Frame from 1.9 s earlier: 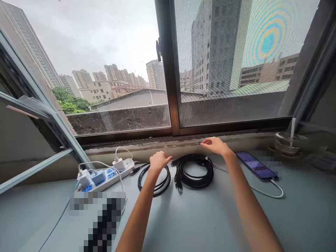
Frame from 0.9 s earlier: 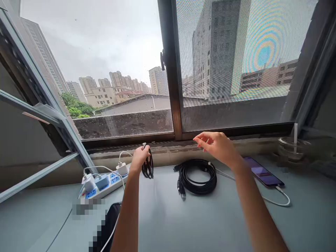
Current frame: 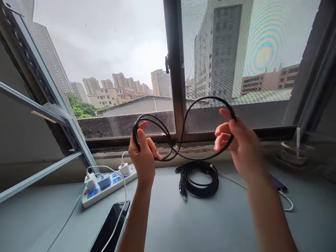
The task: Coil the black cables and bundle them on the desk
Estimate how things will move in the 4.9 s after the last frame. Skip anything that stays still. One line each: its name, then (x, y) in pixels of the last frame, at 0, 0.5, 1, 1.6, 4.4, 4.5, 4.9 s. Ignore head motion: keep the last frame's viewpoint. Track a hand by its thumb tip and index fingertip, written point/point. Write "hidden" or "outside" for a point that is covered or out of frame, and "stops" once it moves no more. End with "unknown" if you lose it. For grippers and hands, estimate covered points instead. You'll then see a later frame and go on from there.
smaller black cable coil: (180, 137) (187, 133) (190, 144) (178, 156) (232, 149) (219, 159) (215, 143)
left hand: (142, 130)/(148, 123) (127, 128)/(135, 123) (139, 129)/(153, 120) (168, 135)/(187, 143) (214, 163)/(221, 195) (219, 167)/(230, 204) (204, 150)/(206, 152)
right hand: (228, 121)/(218, 114) (280, 111)/(256, 108) (211, 140)/(222, 105) (187, 159)/(186, 126) unknown

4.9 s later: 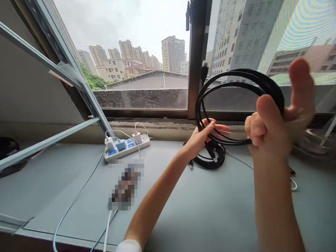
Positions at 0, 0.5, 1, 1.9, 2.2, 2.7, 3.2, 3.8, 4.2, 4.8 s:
smaller black cable coil: (239, 107) (221, 109) (220, 116) (215, 125) (215, 122) (219, 117) (221, 120) (217, 138) (219, 139) (209, 148)
left hand: (217, 121)/(218, 125) (199, 108)/(203, 110) (190, 102)/(198, 123) (189, 107)/(186, 125) (206, 102)/(185, 127) (194, 100)/(178, 127) (189, 96)/(179, 124) (206, 114)/(196, 130) (209, 135)/(204, 137) (196, 145)/(197, 137)
right hand: (255, 97)/(281, 68) (246, 95)/(245, 81) (234, 99)/(235, 91) (226, 103)/(221, 97) (224, 103)/(231, 88) (229, 104)/(234, 98) (241, 102)/(237, 121) (219, 120)/(219, 113) (221, 124)/(219, 119) (215, 143)/(215, 140)

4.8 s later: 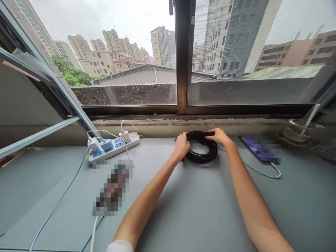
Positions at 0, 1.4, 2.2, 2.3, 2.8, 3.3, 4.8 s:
left hand: (187, 142)/(188, 134) (213, 169)/(208, 140) (210, 166)/(205, 139) (210, 166)/(205, 140) (210, 166)/(205, 138) (212, 165)/(205, 144) (206, 153)/(195, 138)

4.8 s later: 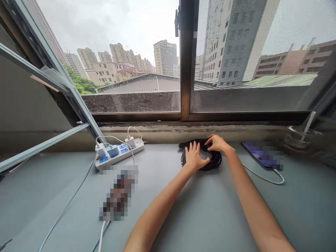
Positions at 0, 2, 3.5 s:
left hand: (209, 158)/(199, 143) (211, 157)/(201, 144) (195, 151)/(187, 139)

